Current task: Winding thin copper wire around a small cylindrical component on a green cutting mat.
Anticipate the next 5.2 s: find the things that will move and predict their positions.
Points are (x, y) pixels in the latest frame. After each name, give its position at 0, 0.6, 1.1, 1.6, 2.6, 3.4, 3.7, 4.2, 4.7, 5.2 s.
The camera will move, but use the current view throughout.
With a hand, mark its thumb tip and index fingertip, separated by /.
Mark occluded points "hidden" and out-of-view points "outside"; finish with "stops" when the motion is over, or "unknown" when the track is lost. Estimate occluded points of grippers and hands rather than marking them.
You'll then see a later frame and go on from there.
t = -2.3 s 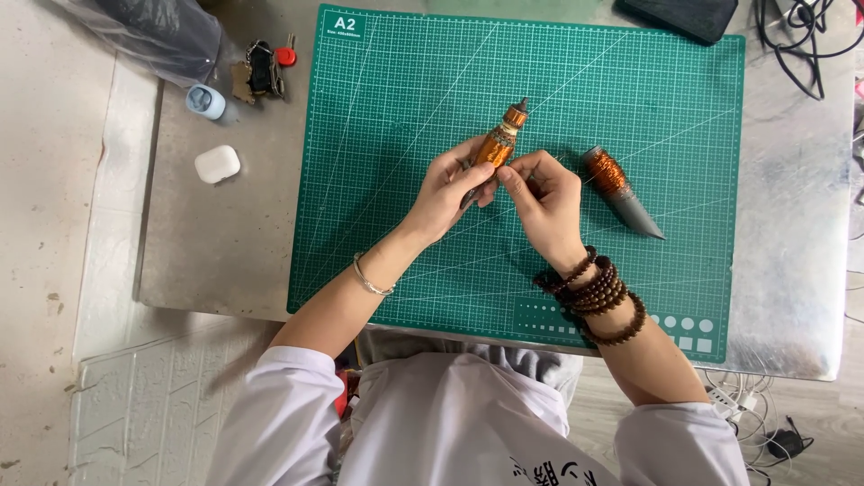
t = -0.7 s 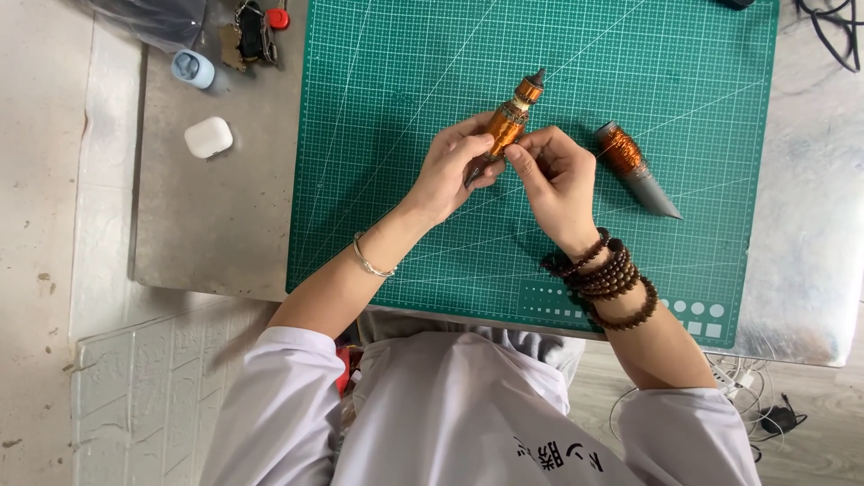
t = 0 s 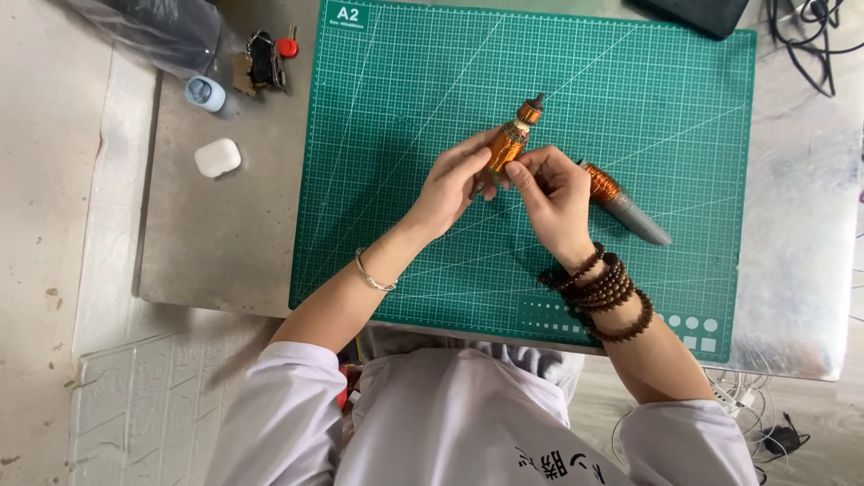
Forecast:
left hand: (491, 153)/(511, 131) (498, 159)/(506, 131) (490, 148)/(504, 119) (488, 146)/(509, 121) (503, 173)/(506, 128) (498, 164)/(506, 130) (501, 167)/(510, 132) (512, 179)/(519, 136) (505, 176)/(512, 133) (499, 166)/(502, 123)
right hand: (510, 158)/(509, 171) (513, 161)/(512, 171) (513, 166)/(513, 173) (513, 160)/(514, 169) (511, 162)/(510, 172) (512, 165)/(510, 174) (514, 175)/(510, 182) (524, 185)/(520, 188) (525, 181)/(521, 184) (511, 179)/(502, 165)

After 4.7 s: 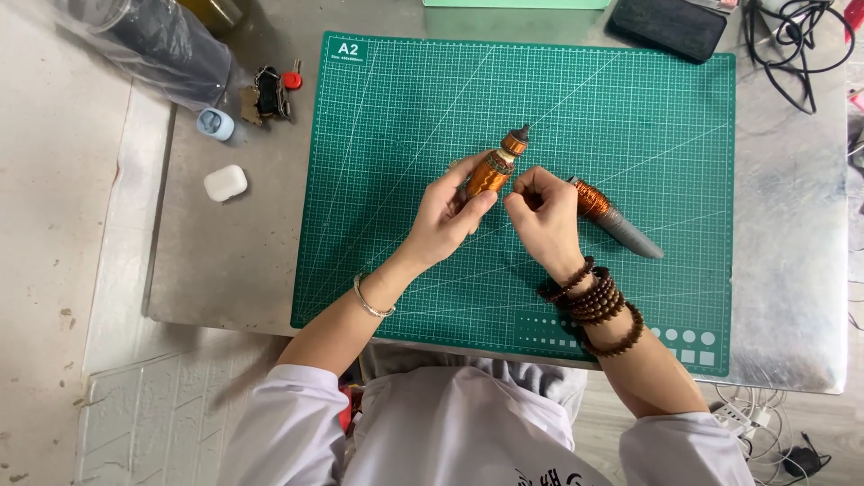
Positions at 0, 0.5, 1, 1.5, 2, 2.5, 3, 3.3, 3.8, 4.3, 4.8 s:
copper-wound motor armature: (490, 175) (481, 168) (485, 164) (491, 171) (490, 169) (488, 168) (488, 170) (470, 156) (465, 152) stops
gray tube spool of copper wire: (612, 219) (612, 219) (612, 219) (612, 219) (612, 219) (612, 219) (612, 219) (612, 219) (612, 219) (632, 185) (624, 210)
left hand: (493, 196)/(499, 155) (487, 187)/(488, 147) (479, 180)/(488, 143) (480, 180)/(499, 154) (488, 186)/(498, 155) (475, 173)/(496, 153) (490, 188)/(492, 153) (480, 174)/(483, 141) (471, 168)/(480, 139) stops
right hand: (515, 201)/(511, 203) (499, 199)/(489, 186) (495, 197)/(492, 201) (501, 191)/(498, 196) (502, 189)/(499, 196) (499, 186)/(497, 194) (498, 192)/(498, 192) (527, 182)/(523, 165) (598, 221)/(607, 158) (618, 194)/(635, 174) (574, 172)/(572, 168)

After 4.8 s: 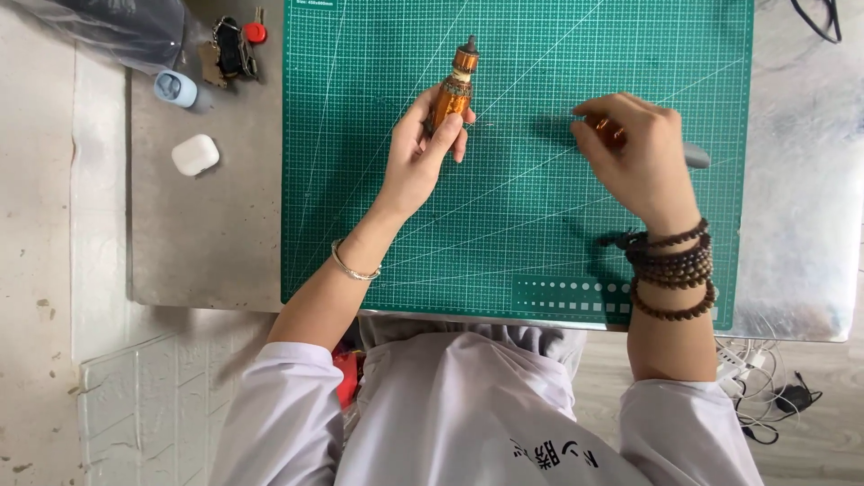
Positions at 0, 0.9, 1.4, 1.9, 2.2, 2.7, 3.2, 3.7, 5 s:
copper-wound motor armature: (452, 103) (473, 121) (482, 129) (471, 125) (479, 130) (479, 129) (469, 121) (446, 105) (442, 105)
left hand: (459, 116)/(467, 87) (479, 138)/(480, 105) (486, 146)/(487, 112) (479, 139)/(475, 99) (487, 143)/(481, 99) (488, 143)/(486, 104) (479, 136)/(474, 97) (454, 119)/(450, 81) (454, 119)/(445, 82)
right hand: (577, 122)/(574, 117) (501, 146)/(498, 147) (521, 149)/(516, 153) (520, 146)/(515, 135) (503, 147)/(491, 151) (503, 156)/(501, 162) (519, 156)/(515, 156) (523, 136)/(520, 136) (509, 134)/(521, 96)

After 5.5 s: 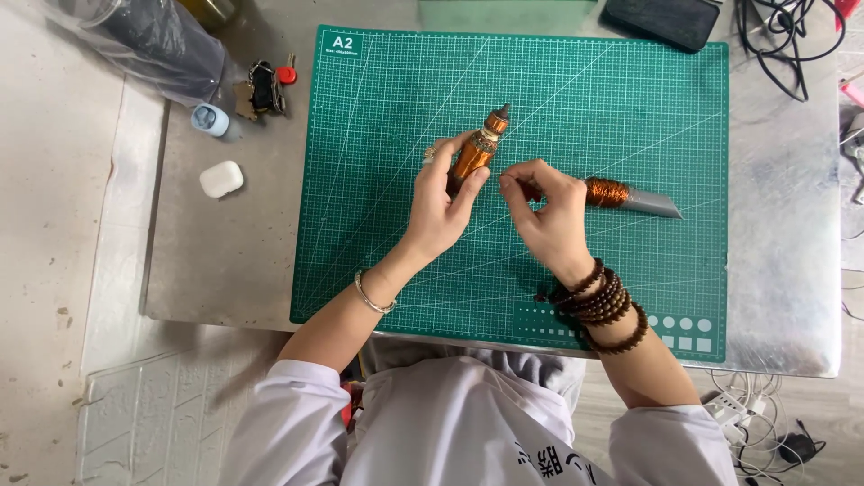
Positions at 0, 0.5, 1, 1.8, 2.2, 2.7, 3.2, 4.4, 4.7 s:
left hand: (482, 170)/(477, 136) (478, 168)/(477, 138) (468, 162)/(465, 131) (484, 176)/(480, 145) (476, 168)/(490, 141) (467, 153)/(491, 138) (476, 170)/(497, 149) (481, 170)/(497, 145) (477, 164)/(497, 138)
right hand: (505, 177)/(501, 183) (546, 158)/(540, 165) (555, 154)/(553, 160) (492, 178)/(488, 186) (497, 174)/(493, 183) (492, 183)/(489, 190) (498, 177)/(492, 185) (498, 177)/(494, 183) (491, 179)/(488, 186)

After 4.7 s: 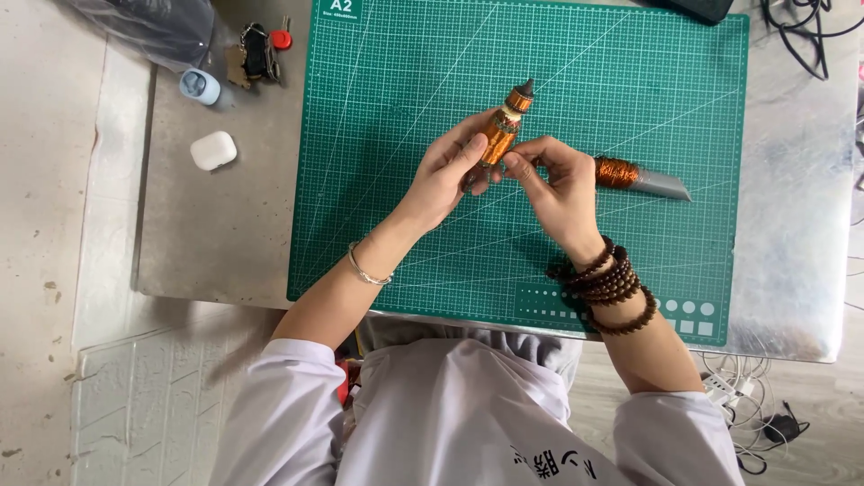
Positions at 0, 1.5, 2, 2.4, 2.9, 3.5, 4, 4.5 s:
left hand: (485, 138)/(505, 110) (494, 149)/(504, 120) (502, 161)/(503, 117) (500, 153)/(505, 116) (491, 140)/(506, 112) (499, 149)/(508, 111) stops
right hand: (499, 154)/(495, 161) (508, 161)/(503, 161) (511, 159)/(505, 157) (516, 160)/(512, 161) (513, 162)/(508, 160) (509, 161)/(505, 162) (511, 156)/(513, 161) (508, 162)/(504, 161)

